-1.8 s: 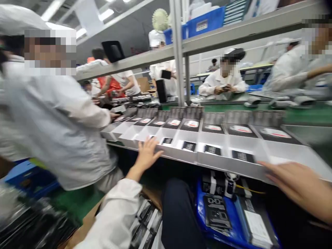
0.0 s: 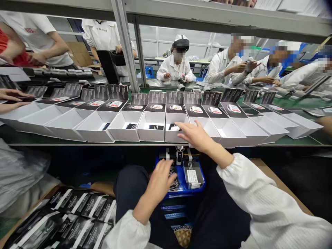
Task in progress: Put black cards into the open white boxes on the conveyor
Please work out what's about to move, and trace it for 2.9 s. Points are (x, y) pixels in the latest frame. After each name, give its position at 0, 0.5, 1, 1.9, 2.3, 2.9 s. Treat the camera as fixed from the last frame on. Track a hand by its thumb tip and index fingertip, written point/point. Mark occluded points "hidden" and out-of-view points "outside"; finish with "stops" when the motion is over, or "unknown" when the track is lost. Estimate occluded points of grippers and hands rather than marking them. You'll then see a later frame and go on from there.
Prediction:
black cards with white label: hidden (191, 172) (194, 174) (198, 130) stops
black cards with white label: hidden hidden hidden (192, 171) (215, 143) (222, 131)
left hand: (172, 174)/(173, 161) (162, 189)/(173, 181) (189, 175)/(195, 169) (166, 182)/(175, 177) (191, 170)/(193, 158) (162, 184)/(172, 178)
right hand: (182, 133)/(177, 127) (195, 180)/(193, 182) (204, 174)/(196, 172) (194, 176)/(197, 179) (230, 150)/(219, 144) (194, 181)/(191, 179)

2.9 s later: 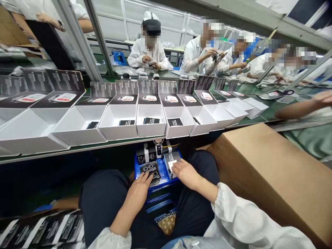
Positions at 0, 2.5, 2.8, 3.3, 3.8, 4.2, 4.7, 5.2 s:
open white box with black lid: (119, 120) outside hidden hidden hidden hidden hidden hidden
open white box with black lid: (151, 118) (48, 122) (42, 123) outside stops
open white box with black lid: (178, 118) (92, 119) (90, 123) (49, 123) stops
open white box with black lid: (200, 116) (126, 118) (125, 120) (94, 123) stops
open white box with black lid: (218, 113) (218, 113) (158, 118) (128, 121) stops
black cards with white label: hidden hidden hidden (173, 162) (173, 163) (173, 163) (183, 127) (179, 119)
left hand: (143, 184)/(153, 175) (114, 141)/(112, 122) (160, 130)/(150, 125) (144, 190)/(154, 178) (153, 192)/(163, 184) (161, 190)/(169, 185) (170, 162)/(171, 153) (147, 188)/(156, 177)
right hand: (174, 172)/(172, 171) (201, 119)/(209, 123) (202, 120)/(206, 118) (175, 172)/(172, 170) (175, 171)/(177, 175) (175, 172)/(177, 174) (196, 133)/(187, 128) (176, 174)/(173, 170)

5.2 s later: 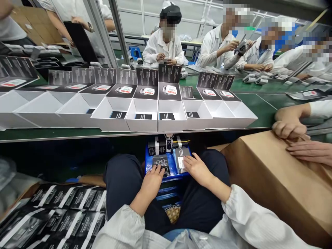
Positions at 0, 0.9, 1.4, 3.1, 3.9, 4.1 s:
open white box with black lid: (78, 109) (78, 109) (78, 109) (12, 107) outside outside
open white box with black lid: (113, 111) (113, 111) (113, 111) (58, 113) (6, 114) (6, 114)
open white box with black lid: (143, 113) (143, 113) (143, 113) (99, 115) (53, 114) (53, 114)
open white box with black lid: (197, 113) (197, 113) (197, 113) (131, 119) (84, 112) (84, 112)
open white box with black lid: (220, 111) (220, 111) (220, 111) (157, 117) (119, 110) (119, 110)
open white box with black lid: (240, 111) (240, 111) (240, 111) hidden (148, 110) (148, 110)
open white box with black lid: hidden (261, 105) (261, 105) hidden (176, 111) (176, 111)
black cards with white label: (192, 115) (192, 115) (192, 115) (135, 121) (101, 114) (101, 114)
black cards with white label: (182, 158) (212, 111) (211, 114) (156, 120) (124, 113) (124, 113)
black cards with white label: hidden hidden (182, 157) hidden (152, 115) (152, 115)
left hand: (155, 177)/(164, 169) (160, 174)/(166, 158) (151, 174)/(163, 166) (77, 131)/(65, 118) (155, 179)/(163, 168) (155, 178)/(164, 171)
right hand: (184, 168)/(181, 164) (219, 115)/(214, 113) (183, 166)/(183, 168) unknown

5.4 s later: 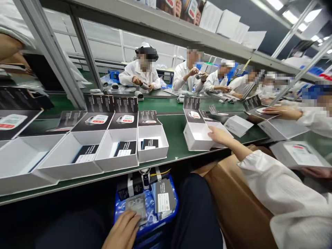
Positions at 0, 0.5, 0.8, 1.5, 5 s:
open white box with black lid: (199, 133) (172, 143) stops
open white box with black lid: (220, 130) (194, 139) stops
black cards with white label: hidden hidden (163, 199) (175, 167) (169, 147)
left hand: (136, 229)/(143, 218) (124, 242)/(141, 215) (129, 243)/(143, 224) (145, 214)/(142, 201) outside
right hand: (209, 134)/(206, 132) (171, 164)/(172, 160) (165, 216)/(163, 210) (180, 176)/(167, 167) outside

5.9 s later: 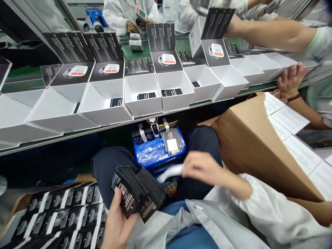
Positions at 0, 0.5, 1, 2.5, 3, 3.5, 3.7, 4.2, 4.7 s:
open white box with black lid: (104, 100) (104, 100) (104, 100) (91, 94) (24, 108) outside outside outside hidden
open white box with black lid: (142, 93) (142, 93) (142, 93) (142, 93) (74, 105) outside stops
open white box with black lid: (174, 87) (174, 87) (174, 87) (174, 87) (101, 94) (30, 110) stops
open white box with black lid: (201, 82) (201, 82) (201, 82) (201, 82) (142, 89) (84, 96) stops
open white box with black lid: (227, 79) (227, 79) (227, 79) (218, 76) (172, 87) (127, 91) stops
open white box with black lid: hidden hidden hidden (242, 66) (200, 78) (160, 86) stops
black cards with white label: (116, 102) (116, 102) (116, 102) (107, 100) hidden hidden hidden hidden hidden
black cards with white label: (146, 96) (146, 96) (146, 96) (146, 96) (98, 104) outside hidden hidden hidden
black cards with white label: (172, 92) (172, 92) (172, 92) (172, 92) (113, 101) (51, 110) stops
black cards with white label: hidden hidden hidden hidden hidden hidden (170, 142) (170, 144) (177, 70)
bundle of black cards: (137, 192) (153, 157) (148, 153) stops
left hand: (124, 186)/(130, 179) (153, 146)/(151, 146) (145, 148)/(135, 143) (113, 110)/(104, 97) unknown
right hand: (185, 171)/(185, 174) (191, 105)/(194, 103) (195, 104)/(196, 102) (229, 82)/(226, 75) (186, 99)/(185, 97) (160, 125)/(153, 119) (174, 147)/(170, 143) (170, 144)/(170, 145) (183, 69)/(175, 64)

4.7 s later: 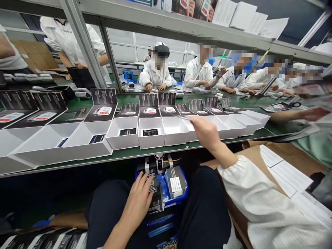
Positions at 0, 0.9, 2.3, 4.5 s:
black cards with white label: (186, 118) (170, 131) (170, 131) hidden
black cards with white label: hidden (175, 177) (189, 127) hidden
left hand: (148, 189)/(153, 175) (148, 207)/(157, 200) (142, 203)/(154, 192) unknown
right hand: (191, 121)/(186, 118) (179, 188)/(176, 188) (178, 187)/(177, 189) (179, 182)/(176, 174)

